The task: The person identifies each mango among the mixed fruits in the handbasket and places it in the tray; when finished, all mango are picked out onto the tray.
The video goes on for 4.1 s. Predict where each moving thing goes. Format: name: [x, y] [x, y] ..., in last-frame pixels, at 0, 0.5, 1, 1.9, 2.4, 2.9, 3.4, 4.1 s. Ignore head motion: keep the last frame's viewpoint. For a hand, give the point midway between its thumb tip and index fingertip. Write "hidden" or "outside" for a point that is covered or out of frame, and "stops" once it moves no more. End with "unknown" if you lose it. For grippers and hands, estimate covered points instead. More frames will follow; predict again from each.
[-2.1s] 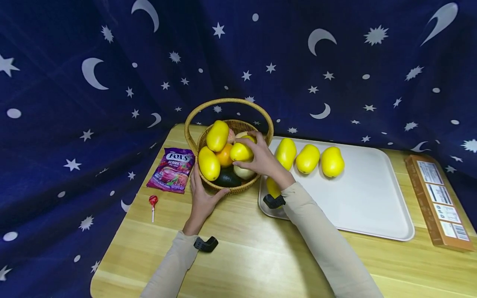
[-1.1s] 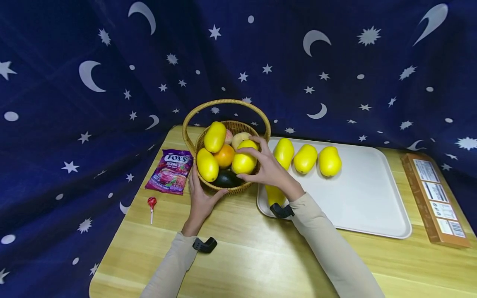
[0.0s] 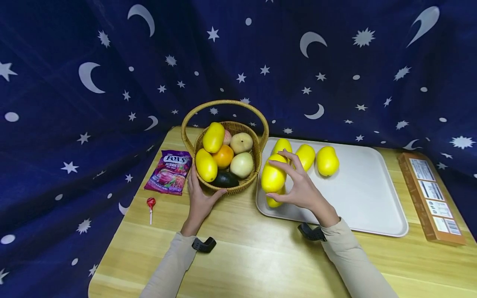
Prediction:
yellow mango: [274, 174] [295, 184] [302, 191] [301, 194] [299, 193] stops
right hand: [275, 181] [296, 190] [304, 197] [302, 202] [302, 201] [299, 196] [273, 179] [239, 170]

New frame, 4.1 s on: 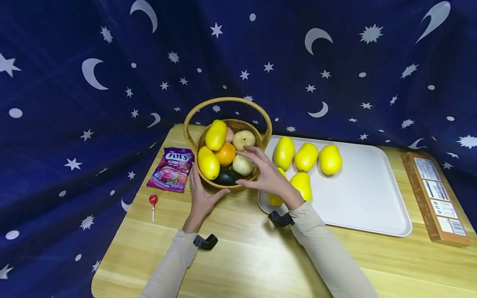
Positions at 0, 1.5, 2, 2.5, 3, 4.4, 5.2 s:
yellow mango: [209, 163] [208, 162] [210, 164] [222, 168] [231, 170] [257, 170] [292, 161]
right hand: [242, 168] [207, 170] [210, 172] [225, 176] [235, 179] [260, 180] [297, 171]

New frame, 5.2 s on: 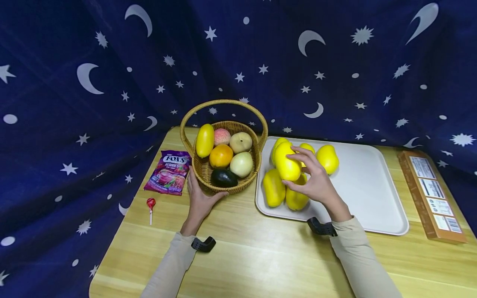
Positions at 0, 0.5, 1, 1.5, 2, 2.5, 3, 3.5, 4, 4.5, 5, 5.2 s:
yellow mango: [288, 161] [321, 158] [353, 157] [354, 161] stops
right hand: [293, 171] [326, 165] [358, 160] [359, 165] [360, 166] [358, 164] [332, 160] [299, 163] [272, 166] [252, 166] [239, 162] [234, 159]

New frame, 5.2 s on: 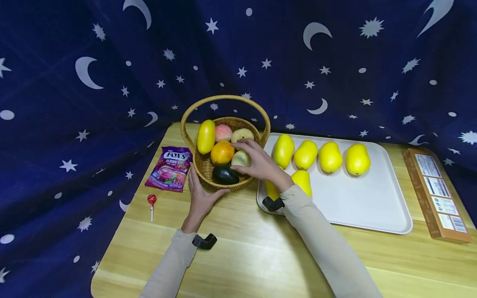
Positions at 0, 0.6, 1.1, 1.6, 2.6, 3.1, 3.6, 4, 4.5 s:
yellow mango: [206, 137] [206, 137] [206, 137] [206, 137] [206, 139] [207, 139] [216, 137] [224, 145] [241, 154]
right hand: [236, 156] [220, 151] [213, 147] [207, 143] [202, 141] [205, 144] [215, 144] [226, 150] [243, 162]

